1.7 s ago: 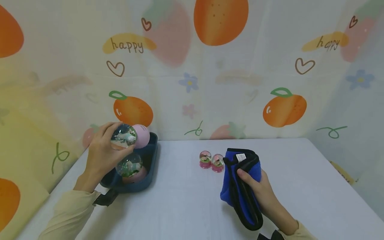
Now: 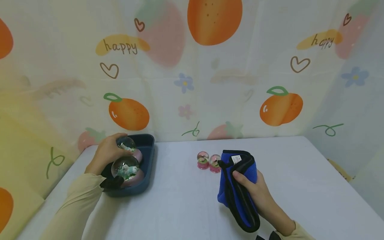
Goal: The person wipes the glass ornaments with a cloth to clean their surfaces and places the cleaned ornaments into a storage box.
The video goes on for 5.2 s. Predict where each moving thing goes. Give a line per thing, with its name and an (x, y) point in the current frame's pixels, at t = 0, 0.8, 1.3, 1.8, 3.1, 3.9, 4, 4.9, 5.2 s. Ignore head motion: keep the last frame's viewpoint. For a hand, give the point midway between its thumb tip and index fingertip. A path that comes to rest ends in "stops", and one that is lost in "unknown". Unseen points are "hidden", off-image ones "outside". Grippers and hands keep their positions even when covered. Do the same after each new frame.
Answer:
small pink snow globe: (203, 160) (203, 160) (203, 160) (203, 160) (203, 160) (199, 165) (198, 166) (193, 178) (193, 178)
left hand: (128, 143) (130, 141) (138, 142) (156, 147) (197, 157) (198, 161) (198, 162) (193, 175) (191, 180)

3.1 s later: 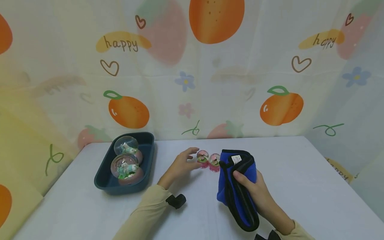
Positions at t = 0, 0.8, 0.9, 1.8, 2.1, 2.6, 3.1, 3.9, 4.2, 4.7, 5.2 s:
small pink snow globe: (203, 159) (199, 164) (197, 165) (193, 177) (192, 177) (197, 182) (206, 194) (204, 196) (203, 197) (201, 194) (202, 190)
blue cloth with black trim: (238, 187) (238, 188) (238, 188) (236, 189) (236, 189) (236, 189) (234, 191) (230, 199) stops
left hand: (197, 156) (198, 159) (198, 161) (193, 174) (190, 178) (194, 182) (205, 192) (206, 192) (206, 192) (205, 190) (201, 189)
right hand: (230, 170) (230, 170) (229, 170) (228, 171) (227, 172) (228, 172) (225, 174) (219, 183) (219, 184) (218, 185) (213, 187)

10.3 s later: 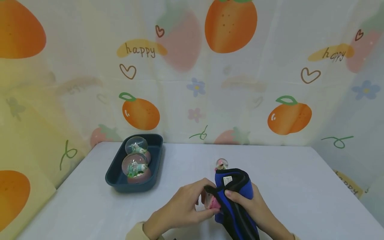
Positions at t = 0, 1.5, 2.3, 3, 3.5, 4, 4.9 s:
small pink snow globe: (212, 201) (210, 193) (209, 192) (210, 193) (211, 194) (209, 192) (209, 190)
left hand: (214, 199) (211, 194) (207, 191) (211, 194) (212, 196) (210, 192) (207, 192)

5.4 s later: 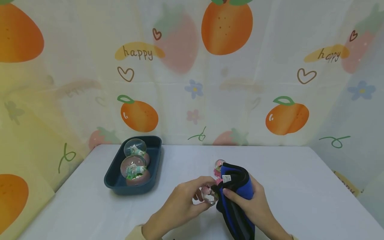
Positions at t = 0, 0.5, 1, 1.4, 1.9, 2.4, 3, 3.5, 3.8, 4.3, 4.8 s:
left hand: (210, 193) (210, 194) (211, 194) (212, 191) (213, 199) (213, 194) (214, 199) (213, 196) (213, 195) (212, 202) (210, 194)

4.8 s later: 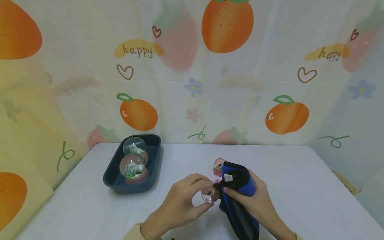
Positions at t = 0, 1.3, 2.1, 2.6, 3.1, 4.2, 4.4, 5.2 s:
small pink snow globe: (211, 192) (149, 152) (117, 149) (115, 158) (116, 164) (119, 169) (119, 169) hidden
left hand: (210, 193) (145, 151) (115, 145) (114, 151) (118, 162) (115, 155) (118, 152) (153, 157)
right hand: (224, 179) (219, 185) (219, 185) (219, 185) (218, 185) (220, 183) (222, 183) (227, 178)

